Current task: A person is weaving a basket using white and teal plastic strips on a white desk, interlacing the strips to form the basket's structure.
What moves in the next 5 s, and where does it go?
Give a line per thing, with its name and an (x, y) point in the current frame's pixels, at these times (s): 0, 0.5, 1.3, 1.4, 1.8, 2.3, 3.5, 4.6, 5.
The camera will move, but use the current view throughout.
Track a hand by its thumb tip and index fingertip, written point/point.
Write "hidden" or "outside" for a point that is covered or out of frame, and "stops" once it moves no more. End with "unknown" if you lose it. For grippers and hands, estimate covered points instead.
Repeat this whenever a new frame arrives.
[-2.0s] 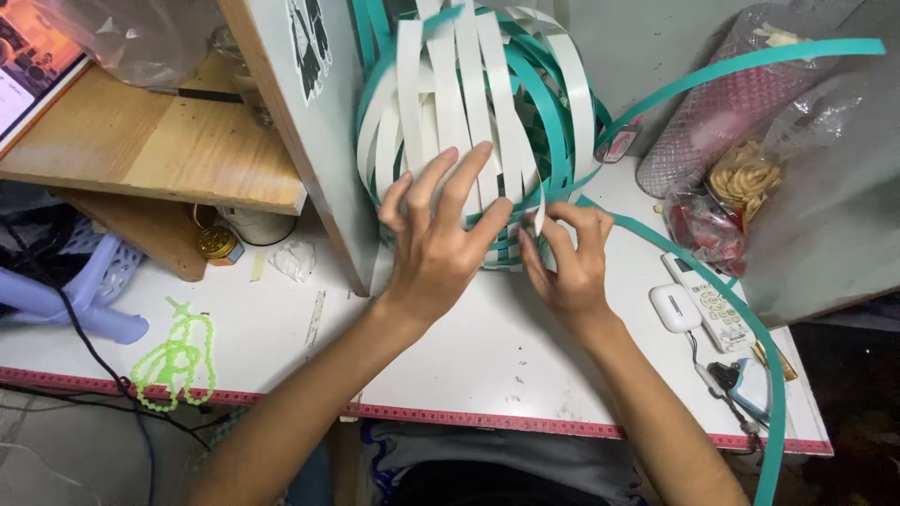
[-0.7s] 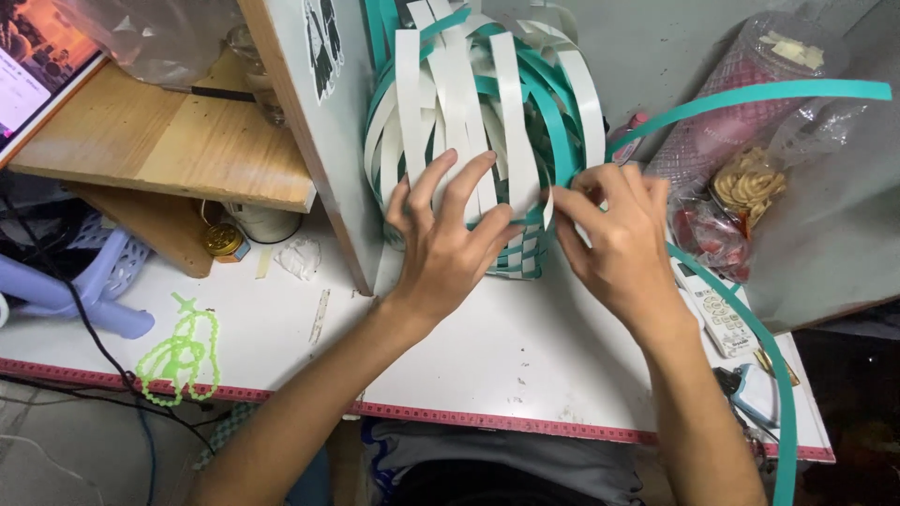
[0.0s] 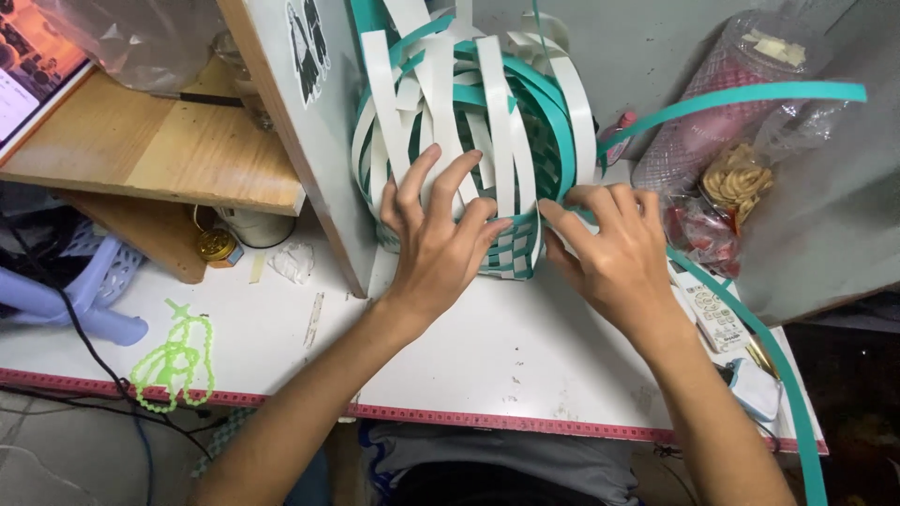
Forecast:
long teal plastic strip: (652, 119) (650, 95) (634, 92) (630, 100) (594, 203) (581, 225) (623, 132) (647, 115) (653, 116)
left hand: (508, 222)/(487, 221) (498, 214)/(485, 215) (500, 212)/(487, 218) (503, 212)/(490, 218) (500, 212)/(485, 218) (512, 225)/(488, 228) (475, 258)/(477, 239) (487, 206)/(501, 186) (498, 196)/(506, 181)
right hand: (554, 220)/(544, 207) (518, 251)/(511, 231) (517, 214)/(530, 208) (518, 223)/(533, 216) (522, 254)/(529, 234) (520, 235)/(522, 222) (528, 221)/(516, 211) (554, 220)/(531, 201) (565, 201)/(573, 172)

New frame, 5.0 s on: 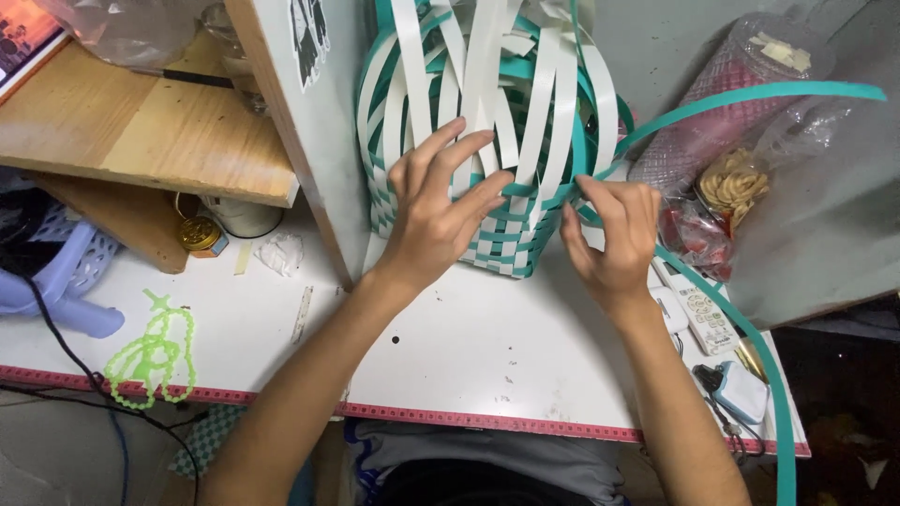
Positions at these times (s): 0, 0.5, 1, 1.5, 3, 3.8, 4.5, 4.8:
long teal plastic strip: (668, 117) (681, 116) (670, 126) (670, 126) (640, 148) stops
left hand: (502, 193)/(512, 178) (512, 189)/(519, 181) (481, 186)/(520, 198) (454, 173)/(488, 171) (474, 208)/(467, 207) (471, 196)/(468, 205) (468, 196)/(463, 206) (467, 201)/(461, 211)
right hand: (572, 201)/(582, 171) (559, 221)/(624, 182) (533, 232)/(591, 165) (539, 221)/(586, 176) (485, 236)/(488, 233) (491, 221)/(500, 227) (491, 224)/(493, 210) (495, 226)/(495, 225)

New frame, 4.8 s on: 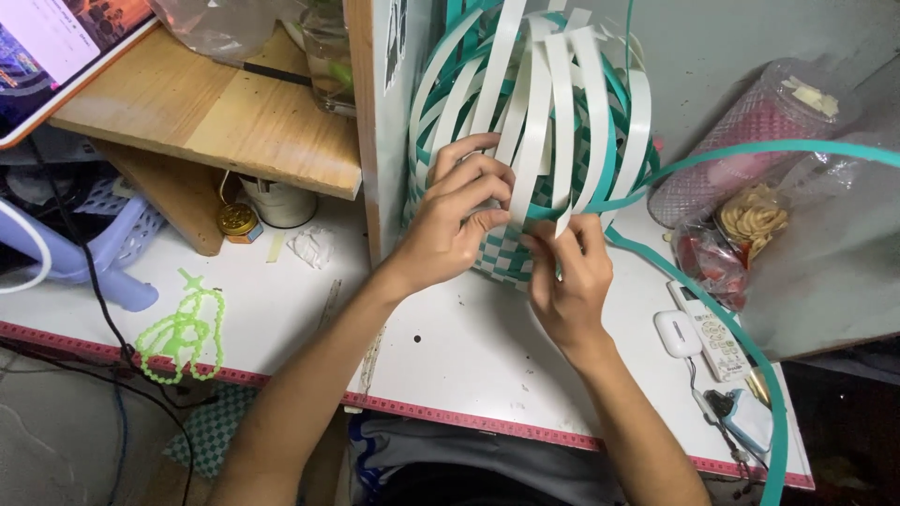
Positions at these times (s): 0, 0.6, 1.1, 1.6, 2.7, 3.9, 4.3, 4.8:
long teal plastic strip: (686, 163) (687, 155) (691, 164) (698, 160) (718, 137) (713, 174) (715, 169) (708, 172)
left hand: (514, 206)/(506, 215) (519, 215)/(517, 216) (522, 213)/(518, 214) (518, 206)/(515, 210) (517, 192)/(512, 202) (517, 200)/(510, 209) (519, 201)/(522, 190) (524, 210)/(528, 204)
right hand: (533, 233)/(534, 231) (552, 222)/(543, 223) (625, 229)/(623, 214) (622, 205)/(619, 188) (618, 229)/(621, 199) (612, 207)/(611, 206) (613, 207)/(613, 216) (609, 211)/(628, 210)

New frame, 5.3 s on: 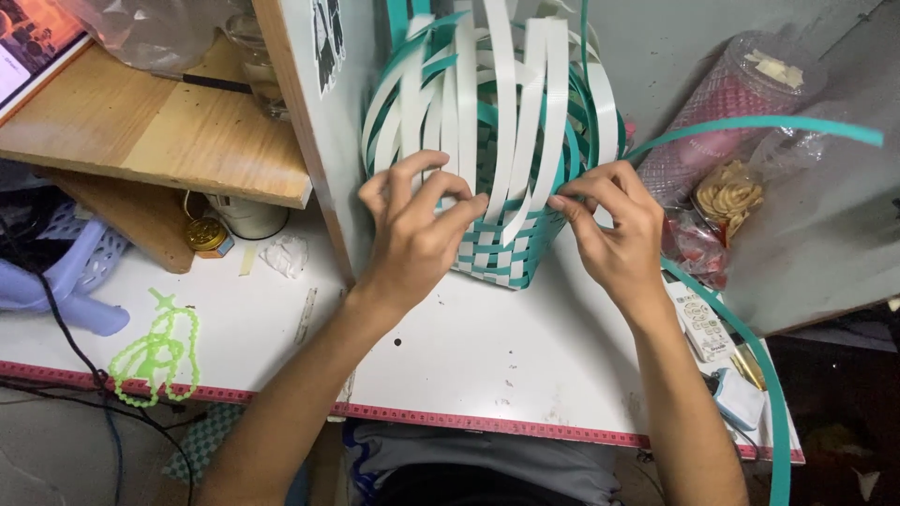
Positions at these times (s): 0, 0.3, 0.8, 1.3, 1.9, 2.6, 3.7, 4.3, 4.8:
left hand: (477, 210)/(485, 207) (469, 210)/(489, 205) (476, 219)/(482, 204) (475, 180)/(477, 204) (477, 195)/(478, 204) (468, 194)/(478, 212) (488, 223)/(489, 194) (487, 212)/(493, 203) (498, 193)/(486, 197)
right hand: (555, 186)/(561, 192) (559, 181)/(565, 185) (562, 178)/(570, 174) (557, 188)/(565, 183) (538, 194)/(570, 191) (530, 191)/(563, 188) (544, 193)/(564, 191) (544, 195)/(550, 187) (530, 204)/(528, 188)

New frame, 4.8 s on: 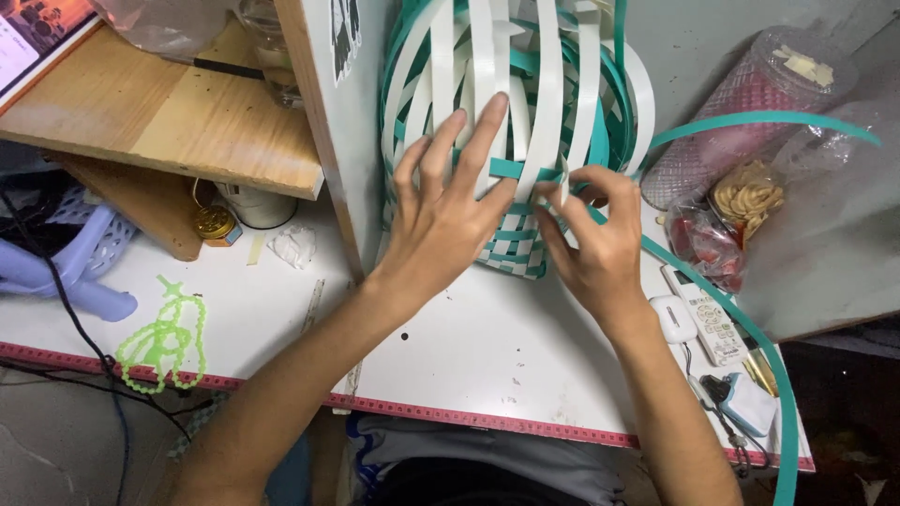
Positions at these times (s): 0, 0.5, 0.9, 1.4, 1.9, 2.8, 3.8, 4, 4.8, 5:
long teal plastic strip: (675, 134) (683, 129) (685, 127) (682, 127) (681, 117) (684, 123) (689, 113) (688, 116) (688, 121) (687, 123)
left hand: (513, 188)/(501, 192) (520, 201)/(495, 210) (510, 203)/(491, 216) (514, 209)/(504, 220) (514, 197)/(501, 210) (497, 194)/(494, 198) (483, 187)/(479, 204) (488, 174)/(479, 185) (491, 191)/(487, 203) (528, 162)/(512, 179)
right hand: (546, 200)/(544, 183) (554, 198)/(554, 187) (532, 210)/(535, 196) (529, 209)/(532, 203) (546, 205)/(538, 209) (606, 198)/(609, 195) (530, 205)/(538, 197) (537, 202)/(533, 194) (592, 178)/(599, 170) (583, 185)/(591, 179)

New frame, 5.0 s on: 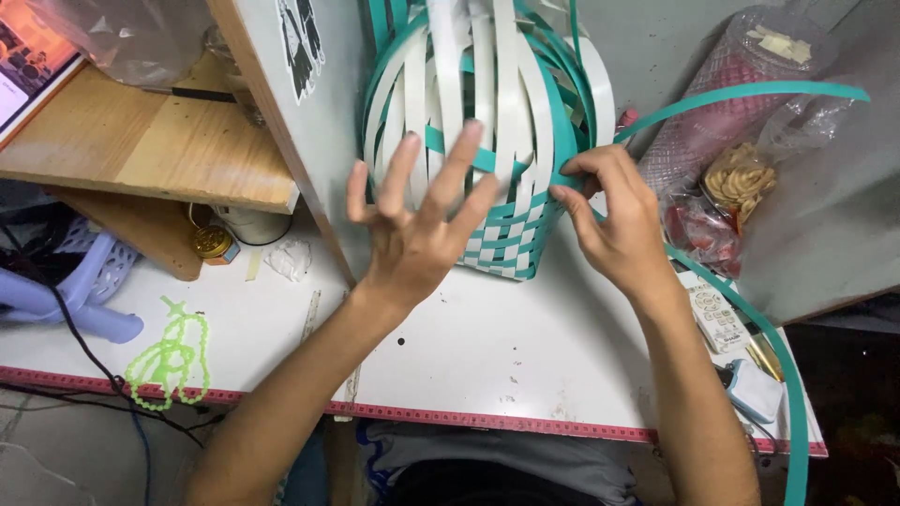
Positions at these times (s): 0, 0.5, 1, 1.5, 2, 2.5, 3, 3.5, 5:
white and teal woven basket: (485, 143) (480, 150) (476, 149) (473, 150) (472, 155) (473, 158) (481, 174) (466, 178) (458, 174)
long teal plastic strip: (658, 114) (656, 125) (645, 116) (636, 118) (619, 140) (666, 226) (666, 226) (666, 226) (660, 165)
left hand: (502, 164)/(486, 181) (515, 221)/(505, 203) (484, 228)/(457, 167) (457, 238)/(453, 217) (457, 242)/(460, 226) (467, 251)/(454, 226) (436, 241)/(416, 187) (421, 258)/(386, 210) (457, 241)/(464, 220)
right hand: (560, 182)/(567, 176) (546, 197)/(559, 180) (551, 193)/(563, 170) (544, 204)/(566, 164) (577, 171)/(702, 146) (587, 188)/(594, 183) (560, 272)/(577, 232) (555, 269)/(596, 244) (495, 228)/(483, 213)

